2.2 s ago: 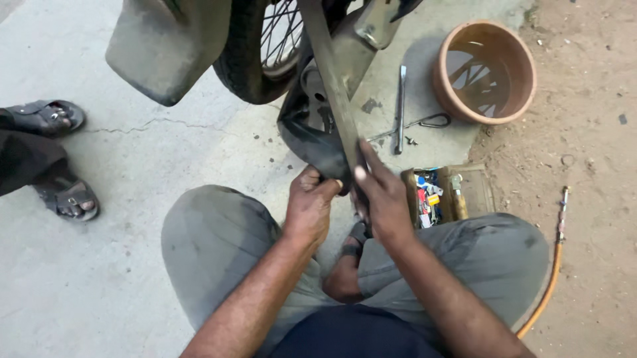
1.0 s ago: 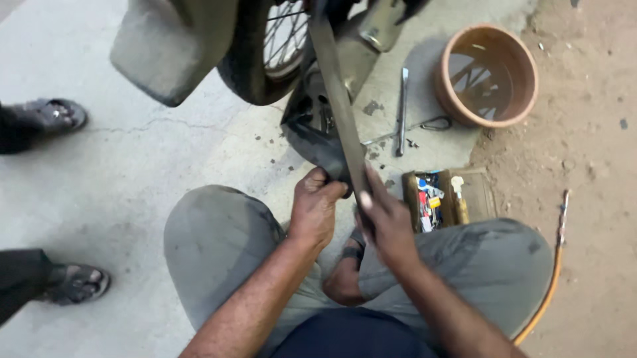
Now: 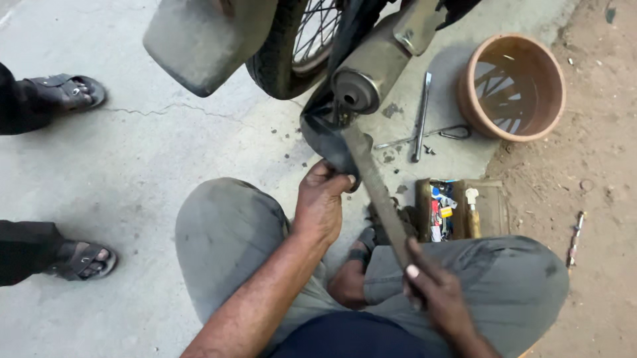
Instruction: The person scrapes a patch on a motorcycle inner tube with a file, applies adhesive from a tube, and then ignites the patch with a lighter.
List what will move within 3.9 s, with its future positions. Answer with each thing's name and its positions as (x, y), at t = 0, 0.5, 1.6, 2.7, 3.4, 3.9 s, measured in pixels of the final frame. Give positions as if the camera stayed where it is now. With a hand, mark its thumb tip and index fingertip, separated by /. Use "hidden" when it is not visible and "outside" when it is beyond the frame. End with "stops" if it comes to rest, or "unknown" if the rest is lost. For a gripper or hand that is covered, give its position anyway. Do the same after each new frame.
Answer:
long flat metal file: (384, 211) (383, 152) (377, 97) (364, 110) (374, 94) (372, 117)
left hand: (351, 180)/(352, 162) (352, 182)/(354, 163) (356, 184)/(357, 168) (361, 182)/(362, 173) (359, 180)/(359, 168) (365, 182)/(367, 172)
right hand: (405, 259)/(405, 229) (404, 220)/(408, 192) (389, 187)/(393, 158) (380, 198)/(385, 169) (386, 188)/(391, 159) (381, 208)/(384, 179)

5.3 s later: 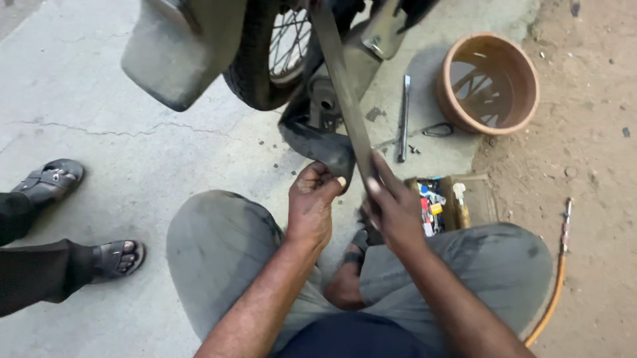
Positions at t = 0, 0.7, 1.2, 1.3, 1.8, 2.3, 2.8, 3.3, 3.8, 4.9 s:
long flat metal file: (349, 109) (372, 175) (356, 104) (367, 166) (354, 105) (338, 101) (345, 150) (366, 204) (369, 221) (369, 174)
right hand: (373, 193)/(375, 166) (391, 226)/(392, 198) (378, 191)/(381, 165) (390, 226)/(391, 200) (376, 191)/(379, 164) (366, 190)/(367, 163) (371, 219)/(371, 192) (381, 252)/(381, 225) (389, 262)/(388, 234) (390, 227)/(390, 201)

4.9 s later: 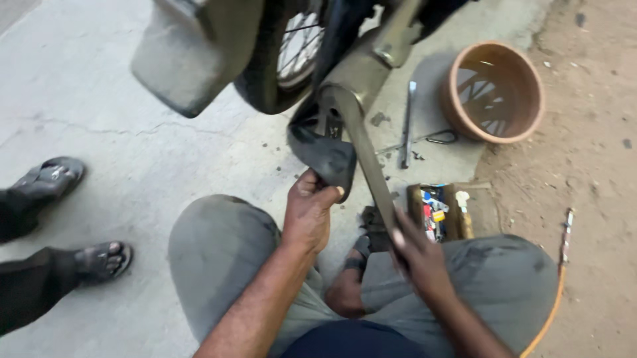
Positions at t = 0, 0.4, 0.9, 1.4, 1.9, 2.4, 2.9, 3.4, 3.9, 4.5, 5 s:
long flat metal file: (374, 181) (361, 95) (361, 135) (365, 197) (376, 227) (369, 199) (369, 123) (366, 99) (356, 131) (361, 120) (369, 179)
left hand: (340, 191)/(339, 169) (350, 198)/(353, 178) (353, 200)/(359, 179) (345, 192)/(349, 172) (342, 192)/(342, 173) (335, 193)/(334, 171) (345, 197)/(346, 175) (349, 196)/(351, 176) (349, 194)/(352, 175) (356, 198)/(360, 185) (355, 195)/(358, 178)
right hand: (394, 234)/(394, 208) (375, 187)/(377, 163) (377, 208)/(377, 184) (377, 250)/(373, 227) (395, 269)/(393, 242) (395, 250)/(391, 222) (391, 207)/(391, 179) (381, 188)/(382, 162) (371, 211)/(375, 184) (376, 204)/(380, 179) (385, 242)/(388, 216)

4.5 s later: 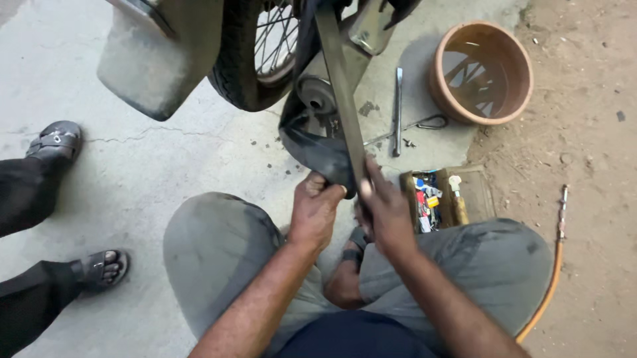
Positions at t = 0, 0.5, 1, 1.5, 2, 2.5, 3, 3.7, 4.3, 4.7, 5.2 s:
long flat metal file: (346, 111) (359, 171) (365, 220) (374, 207) (362, 156) (337, 108) (321, 122) (318, 98) (345, 99) (349, 177) (366, 221)
black rubber inner tube: (317, 153) (317, 153) (302, 147) (307, 146) (317, 149) (310, 149) (306, 149) (308, 151) (316, 157) (309, 148) (303, 148)
left hand: (346, 190)/(349, 177) (345, 188)/(347, 170) (334, 181)/(333, 165) (339, 184)/(335, 170) (340, 183)/(337, 168) (335, 183)/(335, 173) (332, 184)/(334, 173) (331, 187)/(332, 172) (337, 194)/(337, 176) (337, 189)/(339, 168) (331, 186)/(332, 165)
right hand: (367, 195)/(370, 170) (378, 232)/(380, 206) (385, 264)/(385, 235) (396, 250)/(395, 224) (387, 216)/(387, 188) (362, 192)/(364, 166) (353, 198)/(353, 172) (352, 185)/(354, 158) (368, 186)/(369, 161) (371, 234)/(370, 208) (387, 259)/(387, 234)

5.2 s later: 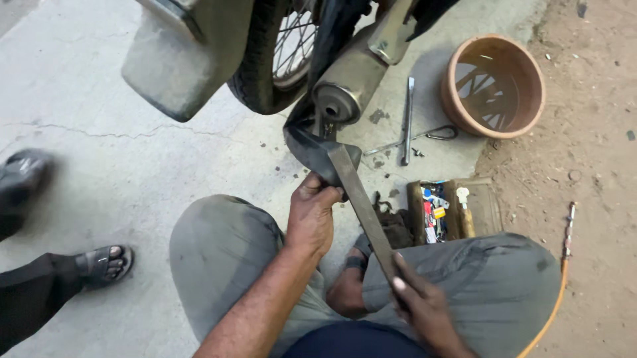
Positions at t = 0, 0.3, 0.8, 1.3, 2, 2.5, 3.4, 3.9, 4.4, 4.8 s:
long flat metal file: (372, 229) (360, 98) (349, 121) (361, 185) (365, 159) (375, 198) (352, 173) (372, 223) (380, 208) (354, 100)
left hand: (340, 192)/(343, 172) (346, 197)/(347, 180) (346, 197)/(350, 175) (342, 195)/(347, 173) (337, 183)/(338, 162) (334, 182)/(331, 164) (340, 192)/(344, 177) (338, 188)/(341, 173) (343, 191)/(345, 173) (343, 196)/(346, 178)
right hand: (393, 269)/(394, 243) (376, 187)/(379, 160) (367, 201)/(367, 173) (382, 242)/(380, 216) (382, 218)/(384, 190) (404, 253)/(402, 224) (374, 232)/(373, 207) (392, 268)/(391, 240) (402, 258)/(400, 229) (377, 190)/(379, 164)

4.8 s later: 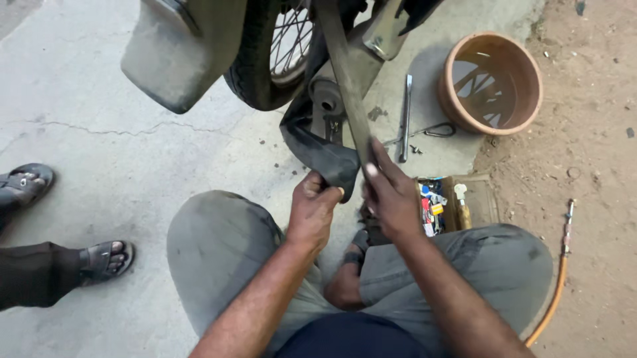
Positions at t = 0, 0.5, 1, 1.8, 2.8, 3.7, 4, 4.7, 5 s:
long flat metal file: (350, 96) (346, 106) (357, 168) (358, 100) (353, 148) (370, 180) (348, 143) (345, 104) (377, 221)
right hand: (374, 184)/(375, 159) (367, 190)/(368, 165) (374, 227)/(375, 202) (379, 185)/(381, 160) (373, 218)/(375, 192) (399, 235)/(398, 209) (372, 215)/(372, 189) (372, 188)/(372, 162) (397, 265)/(398, 238)

